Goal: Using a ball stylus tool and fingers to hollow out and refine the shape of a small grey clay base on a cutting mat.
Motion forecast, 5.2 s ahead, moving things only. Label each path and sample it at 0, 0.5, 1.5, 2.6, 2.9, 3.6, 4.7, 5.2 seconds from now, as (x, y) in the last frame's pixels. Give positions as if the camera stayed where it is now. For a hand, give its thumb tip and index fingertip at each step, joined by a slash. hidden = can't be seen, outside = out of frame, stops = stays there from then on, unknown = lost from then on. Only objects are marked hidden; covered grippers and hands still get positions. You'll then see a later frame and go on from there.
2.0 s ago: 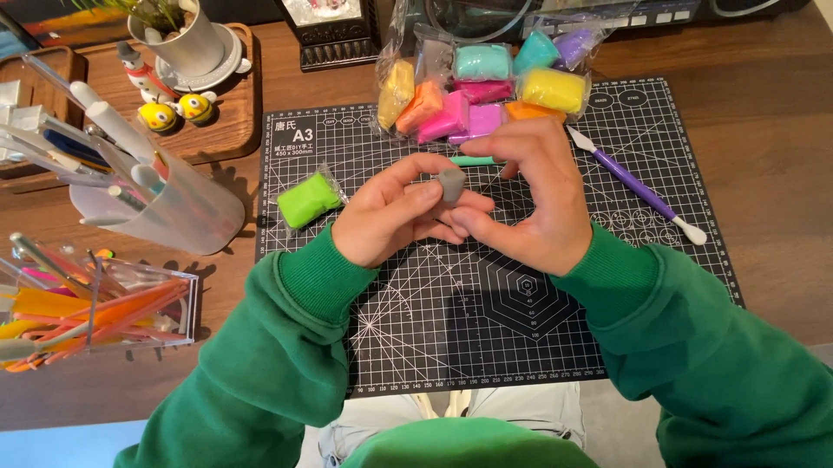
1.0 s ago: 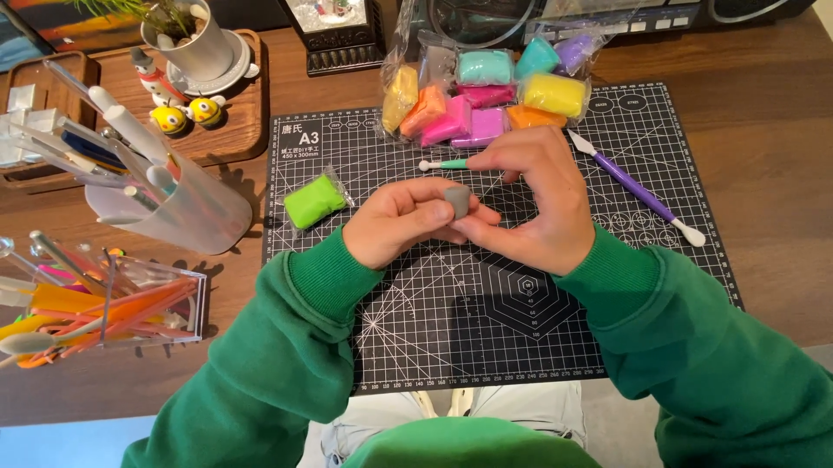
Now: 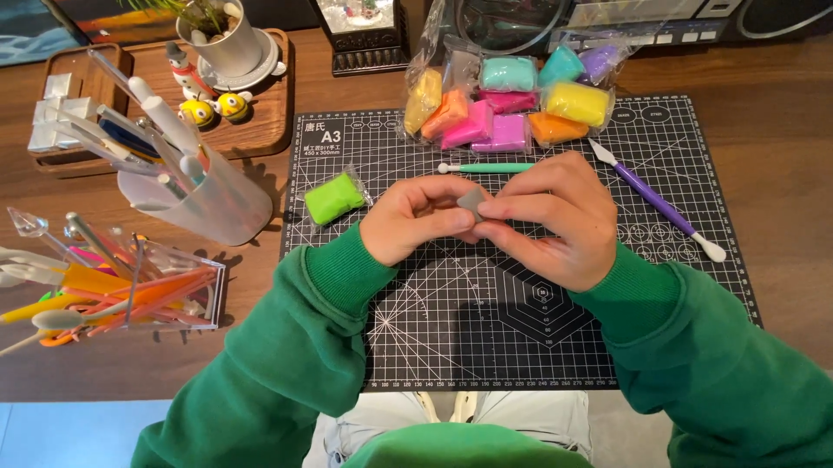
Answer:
small grey clay piece: (471, 204) (469, 214) (461, 223) (467, 223) (468, 223) (470, 224) (550, 288) (549, 287)
left hand: (470, 217)/(489, 205) (471, 229)/(484, 214) (459, 236)/(454, 214) (454, 239)/(458, 211) (452, 237)/(455, 215) (451, 235)/(462, 204) (464, 238)/(469, 198) (466, 238)/(472, 198)
right hand: (477, 226)/(488, 205) (478, 235)/(490, 215) (486, 233)/(465, 211) (466, 241)/(461, 223) (467, 241)/(467, 223) (472, 245)/(460, 217) (554, 308)/(534, 285) (548, 306)/(538, 287)

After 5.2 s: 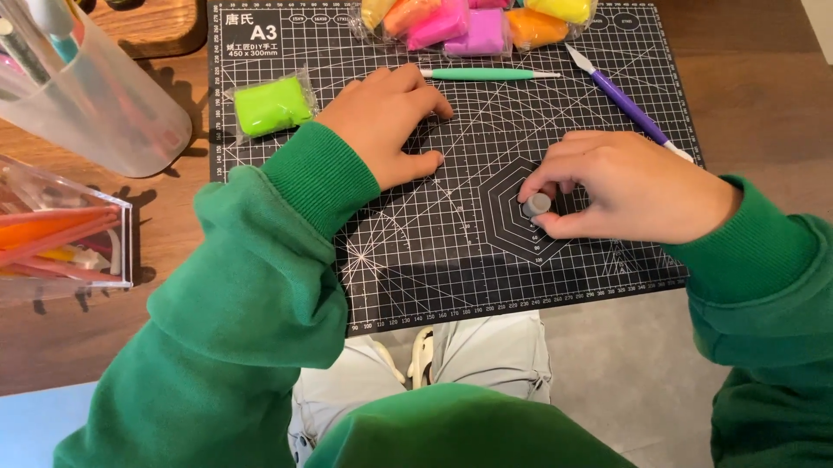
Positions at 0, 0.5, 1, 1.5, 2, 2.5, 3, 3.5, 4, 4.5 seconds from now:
small grey clay piece: (538, 204) (537, 199) (538, 201) (533, 200) (522, 148) (486, 102) (491, 108) (490, 116) (486, 119) (490, 131)
left hand: (442, 159)/(446, 113) (441, 160)/(445, 111) (443, 160)/(445, 114) (444, 160)/(445, 116) (502, 167)/(520, 147) (474, 111)/(506, 106) (479, 127)/(509, 113) (481, 134)/(505, 124) (485, 140)/(498, 128) (487, 149)/(503, 130)
right hand: (538, 223)/(524, 206) (538, 228)/(517, 193) (533, 223)/(534, 200) (532, 222)/(534, 196) (527, 171)/(502, 133) (485, 133)/(506, 40) (495, 133)/(506, 70) (497, 141)/(495, 71) (492, 148)/(498, 67) (482, 156)/(499, 119)

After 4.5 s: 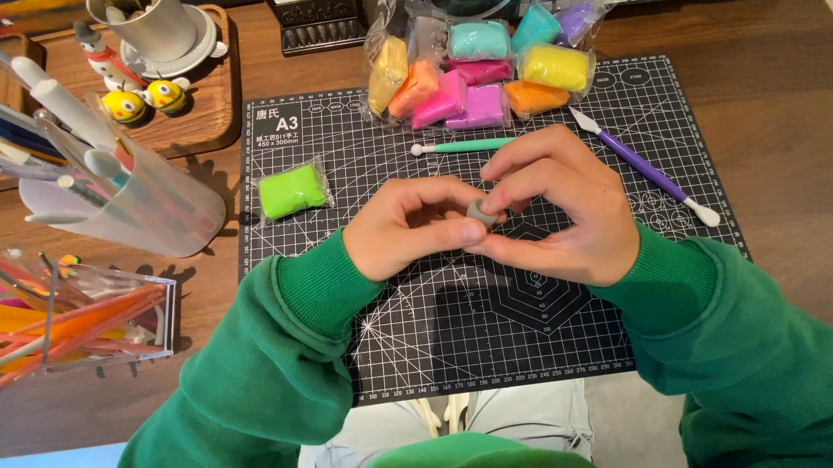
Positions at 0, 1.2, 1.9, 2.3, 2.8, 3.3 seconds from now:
small grey clay piece: (482, 216) (487, 222) (489, 234) (479, 215) (457, 199) (449, 202)
left hand: (480, 233)/(498, 211) (478, 235)/(503, 218) (483, 246)/(512, 227) (483, 247)/(497, 213) (462, 218)/(464, 186) (451, 228)/(453, 180)
right hand: (474, 242)/(487, 208) (472, 249)/(485, 204) (470, 258)/(493, 213) (476, 243)/(487, 175) (485, 206)/(469, 189) (475, 207)/(451, 198)

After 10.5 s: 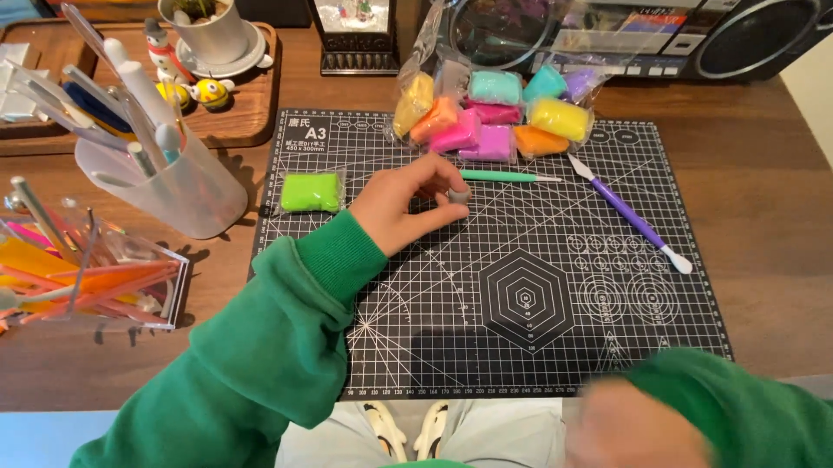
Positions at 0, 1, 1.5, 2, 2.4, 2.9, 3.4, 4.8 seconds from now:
small grey clay piece: (458, 195) (446, 220) (448, 218) (456, 235) stops
mint green ball stylus: (500, 175) (500, 175) (500, 175) (518, 158) (563, 167) (494, 208) (491, 211) (504, 210)
left hand: (466, 212)/(460, 188) (452, 240)/(453, 198) (451, 234)/(454, 210) (459, 251)/(459, 233) stops

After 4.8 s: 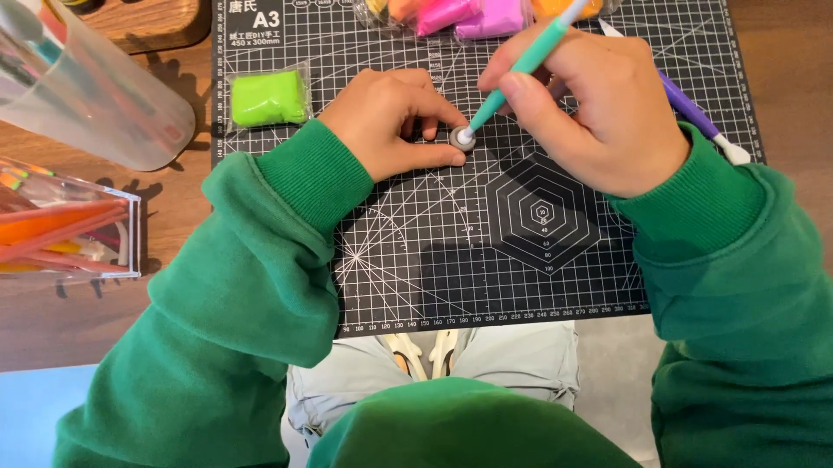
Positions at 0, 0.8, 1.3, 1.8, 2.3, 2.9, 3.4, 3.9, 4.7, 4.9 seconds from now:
small grey clay piece: (462, 139) (472, 136) (471, 135) (473, 136) (470, 135) (466, 135) (460, 136) (460, 136) (461, 122) (479, 119)
mint green ball stylus: (523, 68) (518, 84) (515, 85) (517, 91) (511, 95) (610, 23) (524, 66) (515, 66) (541, 92) hidden
left hand: (462, 162)/(468, 128) (469, 159)/(476, 131) (469, 162)/(476, 133) (470, 161)/(478, 134) (466, 161)/(471, 130) (465, 160)/(469, 128) (461, 157)/(466, 128) (461, 157)/(466, 127) (461, 148)/(464, 116) (475, 145)/(466, 124)
right hand: (512, 74)/(491, 82) (517, 83)/(501, 80) (515, 92)/(500, 78) (517, 96)/(502, 88) (508, 104)/(496, 90) (591, 25)/(564, 22) (504, 85)/(486, 84) (499, 86)/(484, 83) (570, 56)/(504, 41) (109, 68)/(26, 10)

